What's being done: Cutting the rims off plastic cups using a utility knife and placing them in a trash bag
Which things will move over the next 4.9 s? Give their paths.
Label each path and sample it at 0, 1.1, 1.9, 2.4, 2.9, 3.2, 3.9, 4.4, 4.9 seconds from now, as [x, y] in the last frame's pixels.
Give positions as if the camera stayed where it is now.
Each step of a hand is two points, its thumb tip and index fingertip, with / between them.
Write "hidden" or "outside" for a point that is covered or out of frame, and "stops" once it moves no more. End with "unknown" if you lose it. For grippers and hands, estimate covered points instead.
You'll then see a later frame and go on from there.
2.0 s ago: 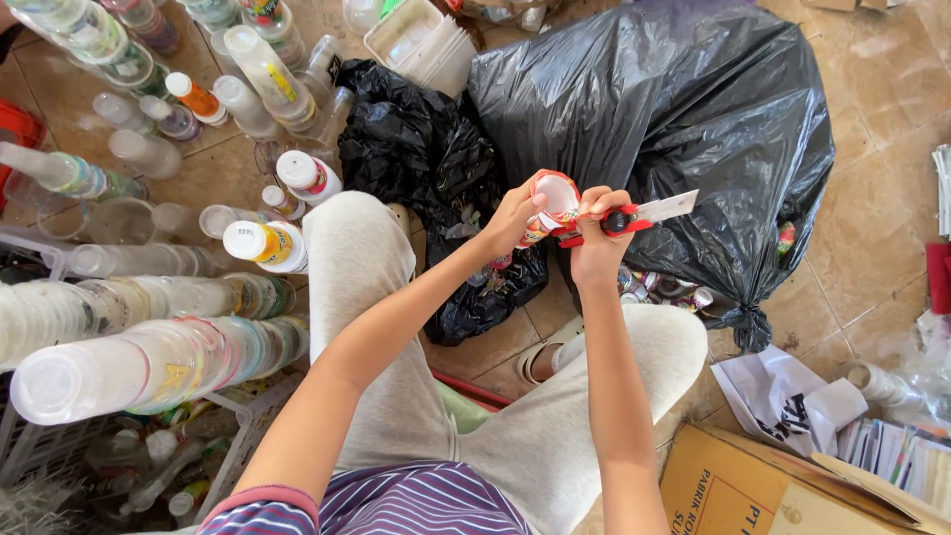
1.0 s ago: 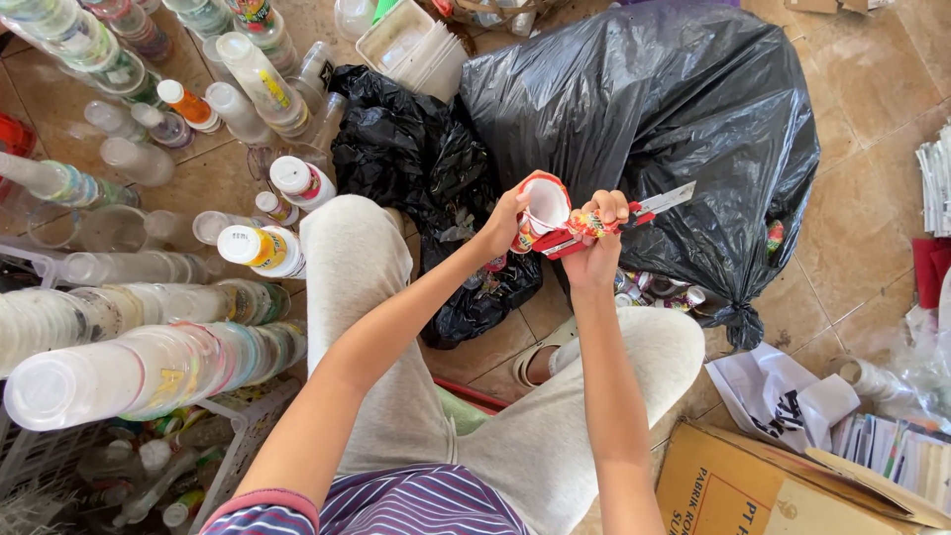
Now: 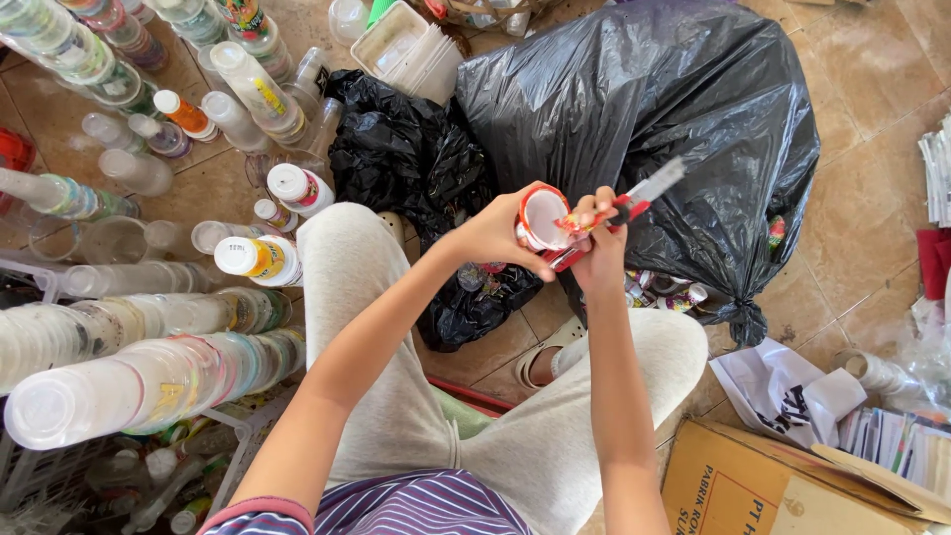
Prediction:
red and white plastic cup: [542, 220] [507, 174] [505, 171] [539, 198] [541, 219] [537, 226] [539, 184] [525, 232] [539, 226]
red utility knife: [618, 214] [551, 213] [558, 215] [590, 237] [596, 249] [594, 258] [575, 246] [591, 243] [604, 238]
colorful printed film lid: [576, 223] [495, 264] stops
left hand: [548, 278]/[560, 204] [516, 210]/[510, 148] [522, 185]/[508, 139] [548, 210]/[556, 168] [538, 237]/[557, 194] [528, 251]/[549, 200] [531, 213]/[540, 158] [543, 249]/[521, 202] [547, 252]/[536, 206]
right hand: [603, 207]/[607, 212] [530, 204]/[537, 203] [552, 205]/[551, 221] [561, 230]/[594, 237] [567, 245]/[594, 248] [567, 255]/[594, 251] [577, 237]/[563, 248] [549, 237]/[568, 223] [579, 222]/[580, 222]

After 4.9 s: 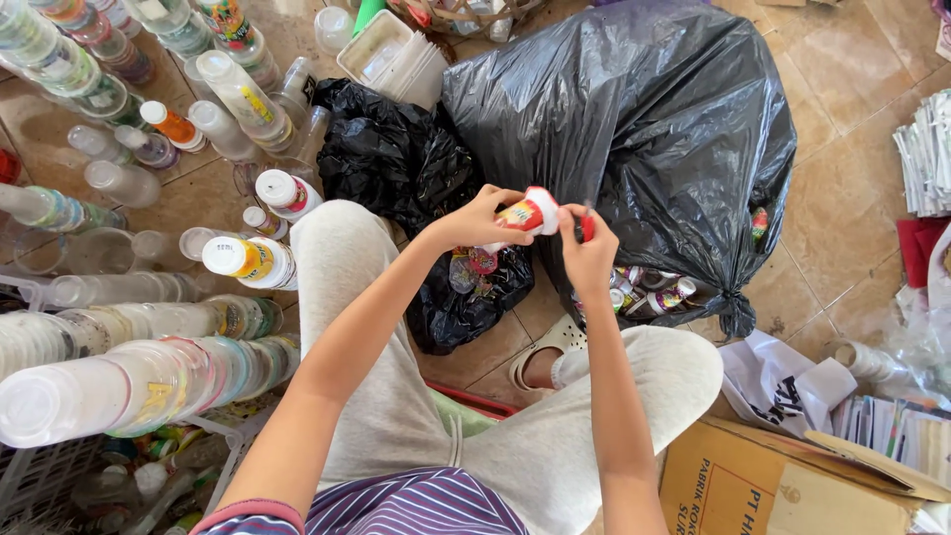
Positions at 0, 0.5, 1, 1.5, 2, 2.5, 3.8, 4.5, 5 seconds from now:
red and white plastic cup: [522, 217] [533, 185] [528, 181] [530, 179] [525, 188] [525, 191] [498, 178] [504, 179] [499, 164]
red utility knife: [585, 226] [588, 229] [574, 235] [575, 237] [580, 237] [578, 237] [548, 229] [554, 219] [545, 220]
left hand: [530, 241]/[518, 198] [545, 218]/[536, 164] [543, 211]/[528, 169] [542, 226]/[532, 167] [539, 236]/[525, 192] [536, 240]/[525, 194] [529, 188]/[489, 160] [535, 197]/[492, 158] [521, 187]/[488, 144]
right hand: [560, 211]/[561, 211] [567, 206]/[563, 207] [548, 218]/[544, 218] [553, 218]/[548, 222] [555, 224]/[553, 225] [556, 226]/[553, 221] [558, 222]/[538, 245] [565, 215]/[548, 239] [553, 215]/[545, 239]

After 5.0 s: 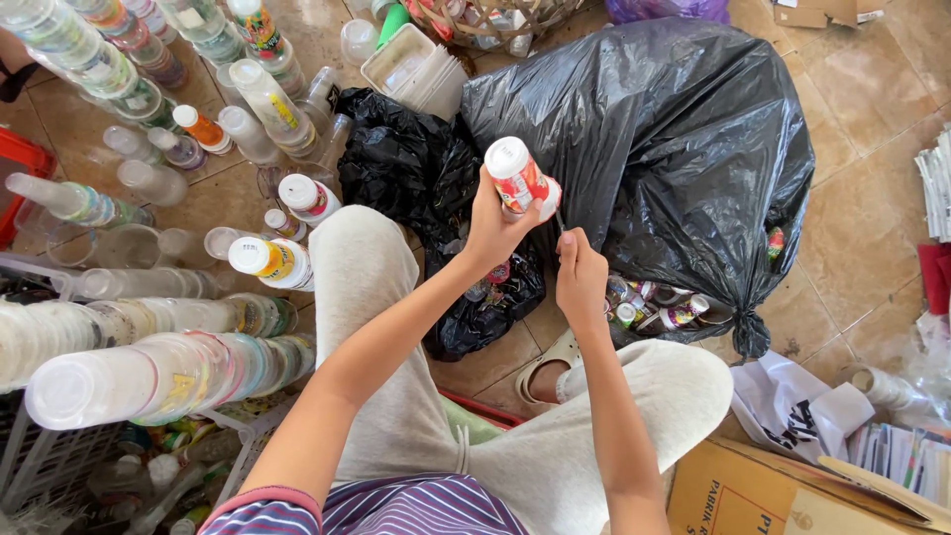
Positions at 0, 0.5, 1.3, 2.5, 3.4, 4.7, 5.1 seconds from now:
red and white plastic cup: [520, 178] [495, 172] [520, 194] [508, 181] [516, 187] [537, 199] [538, 203]
red utility knife: [563, 235] [539, 228] [555, 234] [549, 226] [551, 234] [576, 238] [584, 238]
left hand: [540, 201]/[510, 158] [517, 171]/[488, 161] [541, 192]/[512, 176] [522, 170]/[509, 173] [545, 185]/[513, 166] [563, 202]/[543, 178] [561, 210]/[546, 176]
right hand: [571, 231]/[561, 253] [535, 227]/[540, 245] [565, 223]/[550, 247] [551, 226]/[547, 249] [569, 221]/[540, 251] [555, 225]/[560, 224] [571, 216]/[564, 236]

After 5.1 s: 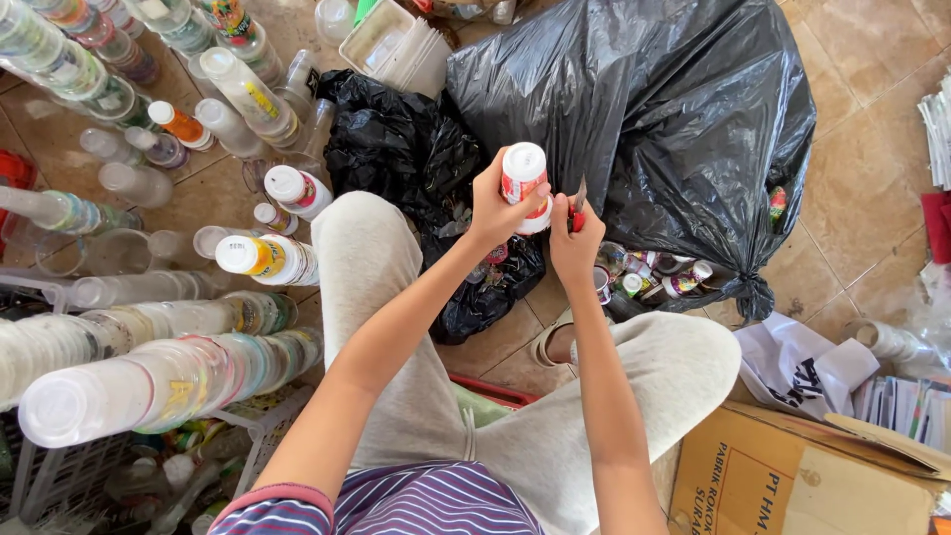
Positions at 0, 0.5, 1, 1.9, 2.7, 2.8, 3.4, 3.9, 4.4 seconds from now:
red and white plastic cup: [525, 184] [495, 153] [496, 145] [484, 167] [475, 141] [473, 142] [457, 152] [478, 167] [483, 173]
red utility knife: [575, 217] [573, 199] [552, 184] [543, 203] [555, 202] [553, 202] [521, 201] [529, 196] [532, 200]
left hand: [549, 190]/[530, 156] [508, 151]/[493, 111] [514, 146]/[478, 96] [465, 133]/[478, 132] [495, 140]/[464, 88] [495, 141]/[465, 91] [474, 129]/[451, 115] [491, 146]/[467, 134] [493, 147]/[475, 137]
right hand: [560, 196]/[554, 217] [555, 174]/[553, 178] [531, 161]/[533, 165] [521, 181]/[517, 205] [521, 198]/[528, 193] [520, 195]/[527, 192] [515, 194]/[515, 203] [554, 184]/[522, 213] [555, 182]/[523, 219]

